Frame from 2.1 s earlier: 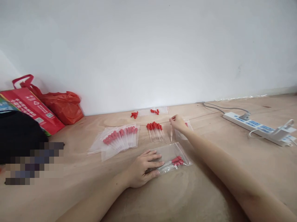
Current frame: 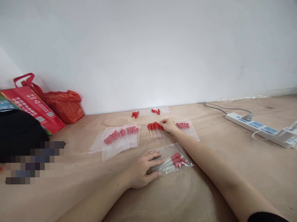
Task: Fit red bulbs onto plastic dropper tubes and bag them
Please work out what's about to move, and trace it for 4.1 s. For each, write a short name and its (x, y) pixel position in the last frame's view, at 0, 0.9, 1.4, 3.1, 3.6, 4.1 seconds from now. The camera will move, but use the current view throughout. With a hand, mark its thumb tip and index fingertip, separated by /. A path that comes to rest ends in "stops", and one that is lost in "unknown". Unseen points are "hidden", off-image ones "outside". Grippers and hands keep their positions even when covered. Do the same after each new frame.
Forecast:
dropper with red bulb: (162, 130) (195, 141) (181, 144) hidden hidden hidden
dropper with red bulb: hidden (174, 132) (174, 132) hidden (194, 138) (175, 147)
left hand: (160, 175)/(166, 162) (160, 173)/(166, 161) (160, 173)/(164, 155) (161, 175)/(166, 160) (161, 174)/(166, 159) (161, 174)/(166, 157)
right hand: (159, 124)/(160, 125) (202, 128)/(201, 130) (189, 138)/(190, 136) unknown

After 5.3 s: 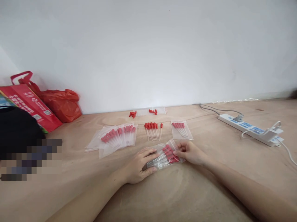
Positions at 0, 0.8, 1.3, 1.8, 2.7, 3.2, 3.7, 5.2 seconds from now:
clear zip bag: (163, 155) (169, 130) (172, 131) stops
clear zip bag: hidden (97, 138) (99, 141) (96, 126) (161, 164) (162, 163) stops
dropper with red bulb: (161, 130) (161, 130) (162, 127) (164, 124) (183, 143) (178, 146) (166, 159) (162, 162)
left hand: (155, 170)/(160, 156) (108, 133)/(105, 133) (96, 142)/(91, 143) (96, 126)/(96, 125) (157, 183)/(163, 162) (157, 177)/(164, 157) (159, 173)/(165, 155) (150, 175)/(158, 161)
right hand: (172, 151)/(175, 153) (164, 121)/(164, 121) unknown

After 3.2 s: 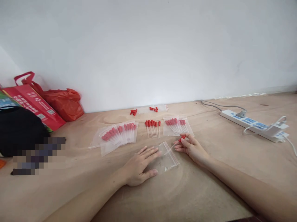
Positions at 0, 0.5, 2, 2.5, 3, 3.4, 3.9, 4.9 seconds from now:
clear zip bag: (161, 159) (163, 157) (162, 157) (162, 155) (161, 154) (161, 155) (161, 151) (162, 152)
dropper with red bulb: (177, 142) (165, 156) (162, 159) (162, 159) (162, 159) (162, 159) hidden hidden
dropper with red bulb: (159, 128) (159, 128) hidden (184, 138) (169, 146) (162, 152) hidden hidden
dropper with red bulb: hidden hidden hidden hidden hidden hidden (156, 128) (183, 135)
left hand: (157, 172)/(163, 154) (159, 169)/(165, 151) (150, 171)/(158, 157) (150, 168)/(156, 150) (150, 169)/(156, 151) (150, 166)/(157, 151) (151, 161)/(157, 150) (150, 163)/(156, 152)
right hand: (179, 137)/(181, 137) (172, 155)/(169, 154) unknown

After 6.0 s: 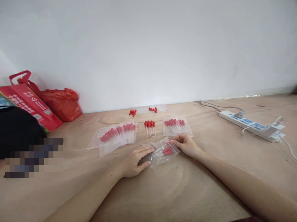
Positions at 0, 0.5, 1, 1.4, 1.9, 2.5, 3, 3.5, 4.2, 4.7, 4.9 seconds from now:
dropper with red bulb: hidden (155, 128) (155, 128) (154, 128) (184, 133) (177, 136) (173, 140) (162, 147) hidden hidden hidden
dropper with red bulb: hidden hidden hidden hidden (155, 128) (155, 128) (155, 128) (155, 128) (153, 128) (159, 124) (176, 118)
left hand: (150, 163)/(156, 151) (150, 163)/(156, 151) (149, 163)/(147, 160) (150, 164)/(149, 159) (150, 163)/(155, 154) (150, 163)/(155, 154) (149, 163)/(155, 151) (150, 163)/(155, 150) (149, 164)/(156, 157) (149, 163)/(155, 158) (149, 162)/(156, 156)
right hand: (171, 141)/(174, 144) (172, 144)/(170, 150) (154, 122)/(154, 122) (152, 118)/(152, 118) (193, 123)/(193, 124) (185, 128)/(186, 130) (180, 132)/(182, 134) (168, 142)/(168, 144) (152, 125)/(154, 125) (154, 119)/(155, 121) (175, 115)/(174, 117)

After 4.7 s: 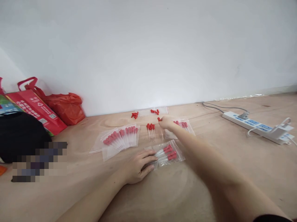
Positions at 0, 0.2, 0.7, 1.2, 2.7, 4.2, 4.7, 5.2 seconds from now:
clear zip bag: (165, 154) (165, 154) (165, 154) (164, 154) (166, 154) (168, 129) stops
clear zip bag: hidden (98, 144) (98, 144) (98, 144) (98, 144) (86, 133) (158, 159) (160, 162)
dropper with red bulb: (161, 126) (179, 120) (187, 137) (172, 146) hidden hidden hidden hidden
dropper with red bulb: hidden hidden hidden hidden (155, 131) (160, 127) (186, 143) (186, 143)
left hand: (152, 167)/(158, 162) (152, 166)/(160, 159) (153, 166)/(161, 157) (153, 166)/(160, 154) (153, 167)/(161, 159) (84, 138)/(86, 133) (154, 167)/(152, 156) (168, 181)/(174, 164)
right hand: (156, 121)/(157, 123) (177, 117)/(176, 119) (188, 133)/(191, 128) (174, 146)/(176, 144) (176, 145)/(181, 147) (157, 123)/(157, 116) (185, 139)/(186, 131) (185, 138)/(185, 131)

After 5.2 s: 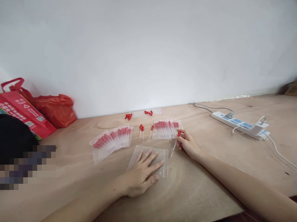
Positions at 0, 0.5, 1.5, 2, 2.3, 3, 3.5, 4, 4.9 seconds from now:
clear zip bag: (149, 161) (150, 161) (152, 156) (156, 155) (155, 155) (156, 155) (158, 156) (153, 157) (158, 156)
dropper with red bulb: (176, 142) (174, 142) (165, 156) (164, 155) (163, 153) (162, 159) (160, 163) stops
dropper with red bulb: (151, 132) (151, 132) (151, 132) (151, 132) (151, 132) (151, 132) (151, 132) (150, 133) (174, 143)
left hand: (158, 180)/(165, 163) (154, 175)/(162, 163) (163, 166)/(166, 152) (149, 169)/(156, 158) (152, 173)/(157, 158) (150, 171)/(158, 159) (150, 171)/(157, 161) (148, 174)/(156, 167) (149, 173)/(156, 161)
right hand: (176, 137)/(177, 131) (173, 138)/(177, 132) (168, 156)/(171, 154) (170, 150)/(169, 150) (171, 146)/(170, 145) (172, 157)/(169, 153) (166, 138)/(168, 139) (149, 129)/(147, 126) (180, 134)/(183, 134)

